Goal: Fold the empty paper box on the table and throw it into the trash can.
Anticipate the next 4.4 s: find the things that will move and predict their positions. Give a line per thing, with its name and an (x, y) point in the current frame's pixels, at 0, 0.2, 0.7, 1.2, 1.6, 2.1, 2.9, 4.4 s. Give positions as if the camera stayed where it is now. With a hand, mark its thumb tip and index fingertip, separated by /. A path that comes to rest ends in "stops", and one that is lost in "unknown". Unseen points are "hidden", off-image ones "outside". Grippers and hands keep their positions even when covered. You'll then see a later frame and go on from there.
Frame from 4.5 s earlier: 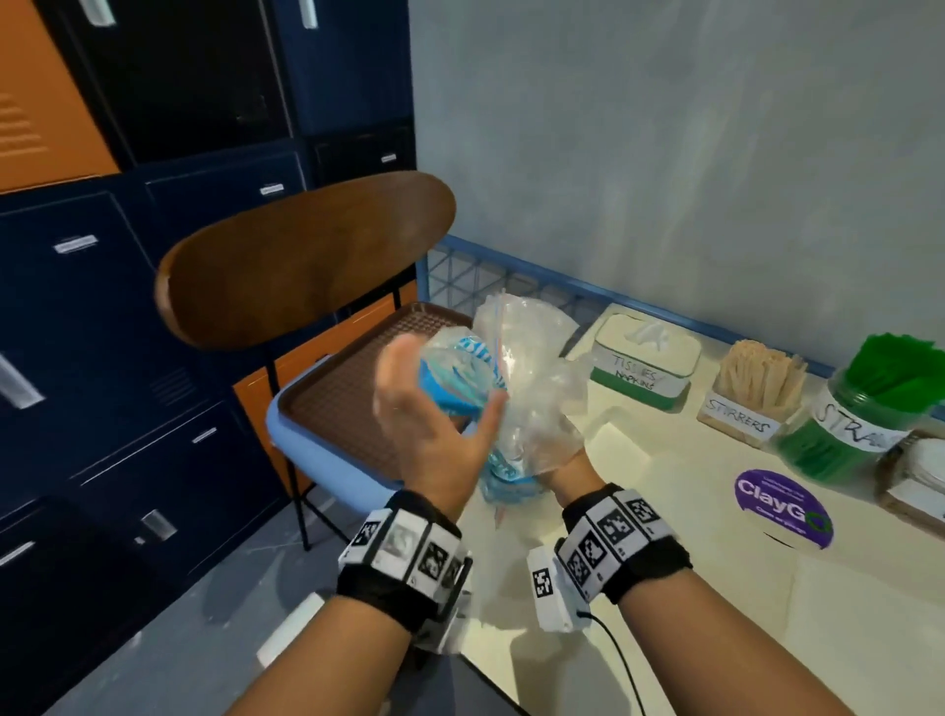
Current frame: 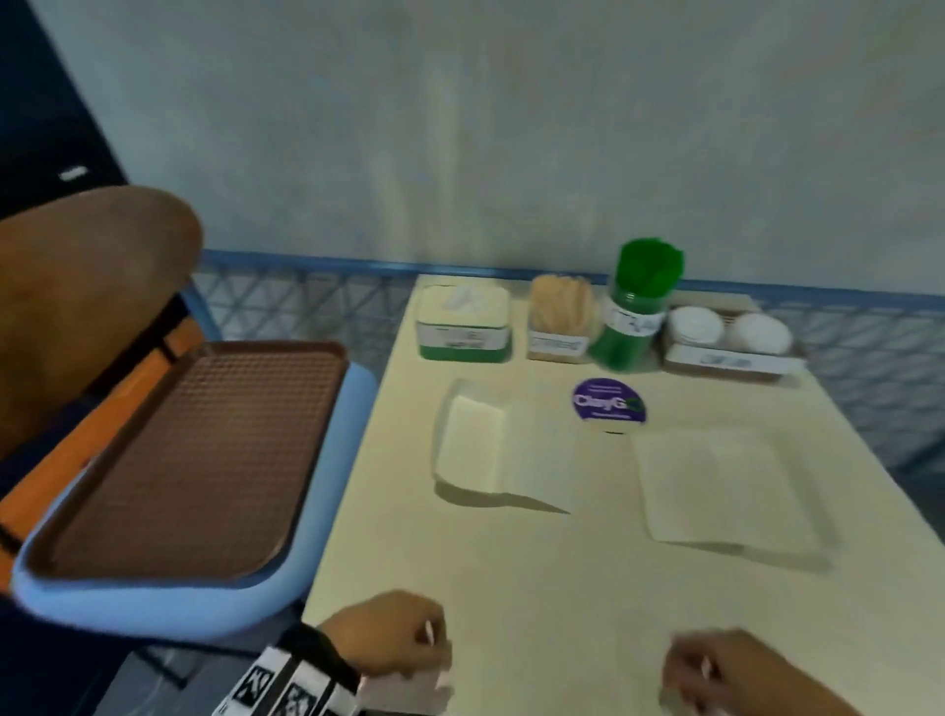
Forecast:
white paper box: (723, 490) (723, 490) (704, 492) (689, 527) (687, 581) (684, 581) (674, 550) (691, 514)
white paper box: (502, 447) (502, 447) (502, 447) (502, 447) (502, 447) (502, 447) (502, 447) (512, 520)

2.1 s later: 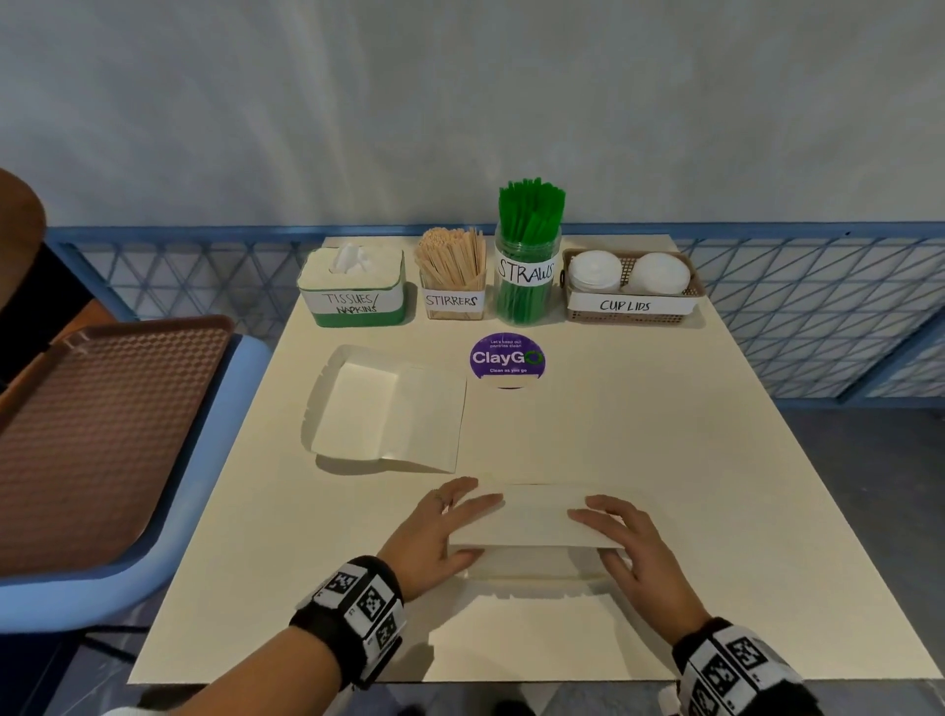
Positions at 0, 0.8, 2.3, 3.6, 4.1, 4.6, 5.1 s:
white paper box: (534, 531) (541, 500) (554, 464) (411, 465) outside outside outside
white paper box: (384, 410) (384, 410) (397, 484) (329, 492) outside outside outside
left hand: (491, 555)/(508, 499) (463, 483)/(469, 446) (360, 504)/(331, 445) (296, 558)/(268, 521) outside outside outside
right hand: (601, 551)/(568, 508) (594, 555)/(579, 516) (419, 514)/(405, 472) (417, 449)/(418, 429) outside/(17, 703) outside outside

